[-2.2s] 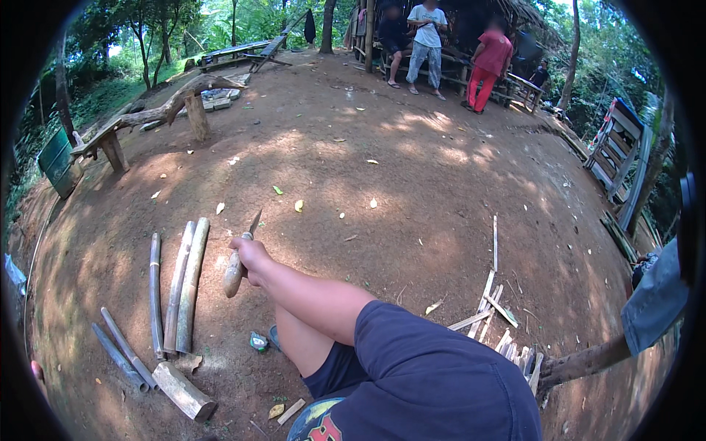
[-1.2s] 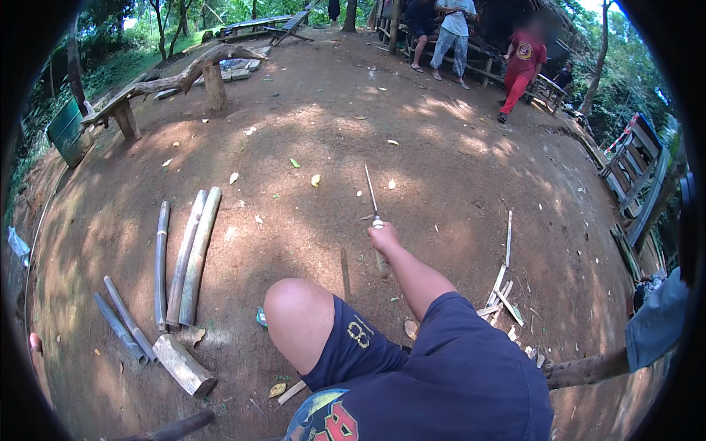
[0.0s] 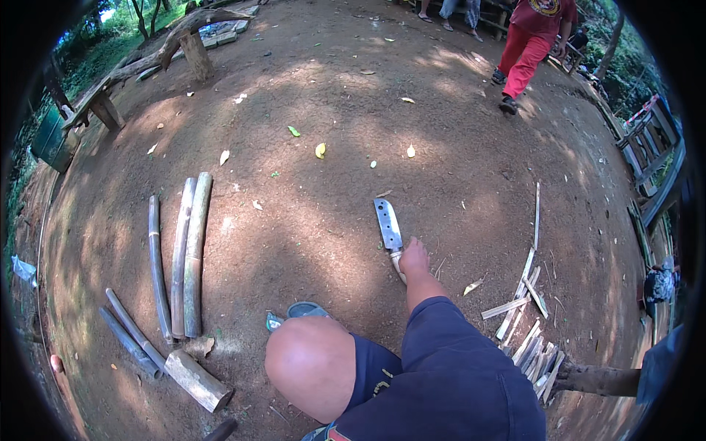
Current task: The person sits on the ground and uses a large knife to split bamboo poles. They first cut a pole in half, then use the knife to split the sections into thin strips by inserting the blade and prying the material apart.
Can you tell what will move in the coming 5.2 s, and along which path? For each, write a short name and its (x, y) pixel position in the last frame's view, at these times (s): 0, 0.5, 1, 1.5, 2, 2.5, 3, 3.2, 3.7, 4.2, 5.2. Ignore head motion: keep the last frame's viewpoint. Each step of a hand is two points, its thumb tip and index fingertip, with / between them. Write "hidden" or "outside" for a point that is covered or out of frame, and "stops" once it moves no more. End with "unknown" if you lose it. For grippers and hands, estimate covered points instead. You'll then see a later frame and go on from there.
long dark machete with wooden handle: hidden hidden outside (447, 3) (139, 247) outside outside outside outside outside outside
long dark bamboo pole: (221, 431) outside outside outside outside hidden hidden hidden hidden hidden hidden
right hand: (415, 254)/(422, 241) (457, 193)/(478, 178) (510, 102)/(523, 88) (500, 20)/outside (229, 325)/(214, 298) outside outside outside outside outside outside

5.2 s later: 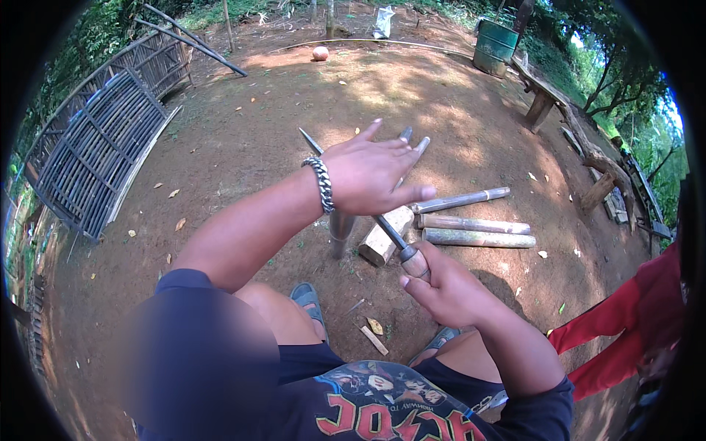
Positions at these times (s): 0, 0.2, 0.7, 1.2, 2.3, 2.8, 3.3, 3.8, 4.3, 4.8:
long dark machete with wooden handle: (381, 222) (389, 218) (399, 247) (407, 190) (357, 155) (371, 168) (372, 172) (368, 167) (367, 172) (373, 162)
long dark bamboo pole: (342, 224) (342, 224) (342, 224) (369, 206) (330, 187) (337, 195) (342, 194) (340, 185) (340, 187) (344, 177)
left hand: (427, 173)/(427, 121) (490, 187)/(501, 91) (449, 215)/(459, 161) (351, 158)/(357, 140) (303, 136)/(305, 116) (307, 153)/(317, 131) (300, 148)/(321, 124) (303, 150)/(322, 126) (317, 152)/(315, 140) (329, 142)/(322, 133)
right hand: (407, 283)/(412, 260) (413, 281)/(415, 262) (409, 277)/(414, 264) (441, 255)/(443, 243) (403, 209)/(411, 203) (426, 215)/(428, 205) (409, 219)/(415, 211) (408, 215)/(413, 209) (399, 220)/(406, 216) (406, 203)/(409, 198)

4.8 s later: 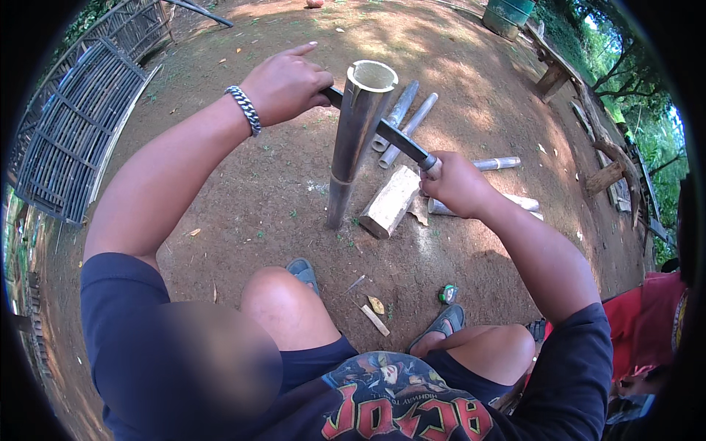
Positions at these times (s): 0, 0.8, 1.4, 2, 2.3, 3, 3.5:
long dark machete with wooden handle: (386, 130) (386, 119) (391, 106) (396, 97) (392, 98) (372, 141) (466, 116)
long dark bamboo pole: (349, 152) (351, 149) (354, 142) (359, 138) (355, 135) (350, 153) (410, 92)
left hand: (326, 101)/(317, 90) (328, 93)/(317, 82) (334, 82)/(324, 72) (336, 81)/(331, 60) (336, 75)/(329, 63) (269, 117)/(244, 63) (259, 178)/(256, 164)
right hand: (426, 185)/(429, 178) (431, 167)/(430, 156) (435, 152)/(434, 134) (437, 139)/(437, 124) (433, 145)/(435, 135) (371, 203)/(384, 190) (439, 191)/(449, 162)

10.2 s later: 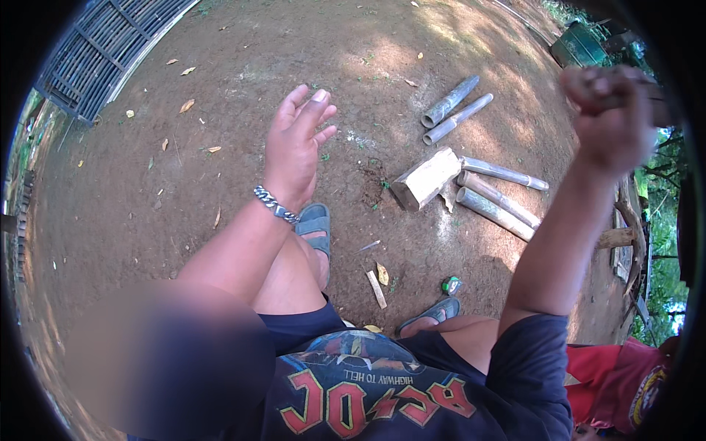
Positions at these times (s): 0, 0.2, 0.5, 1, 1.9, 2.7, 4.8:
long dark machete with wooden handle: (653, 105) (657, 110) (439, 160) (403, 176) hidden (395, 189) hidden
long dark bamboo pole: hidden hidden (448, 127) (441, 143) (474, 213) (443, 160) hidden
left hand: (320, 96)/(310, 90) (319, 102)/(306, 96) (338, 118)/(324, 109) (526, 145)/(509, 69) (537, 240)/(544, 213) (479, 92)/(484, 73) (421, 90)/(409, 84)
right hand: (611, 72)/(605, 85) (646, 82)/(636, 94) (411, 187)/(415, 186) (379, 196)/(386, 197) (394, 234)/(395, 231) (370, 240)/(389, 224) unknown

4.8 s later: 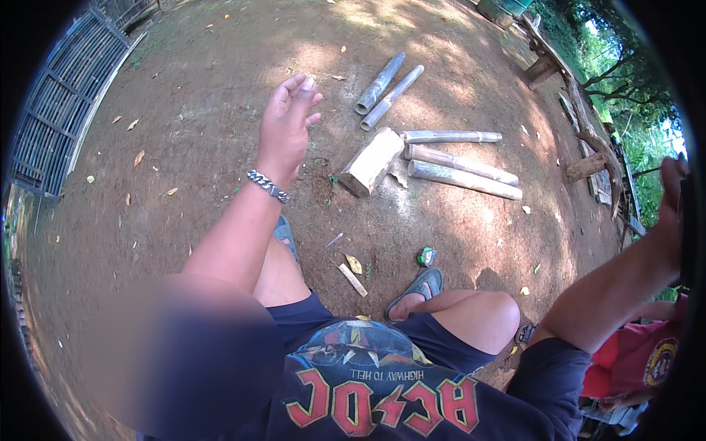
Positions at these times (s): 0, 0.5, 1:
long dark machete with wooden handle: hidden (503, 115) (647, 194)
long dark bamboo pole: hidden (475, 99) (582, 19)

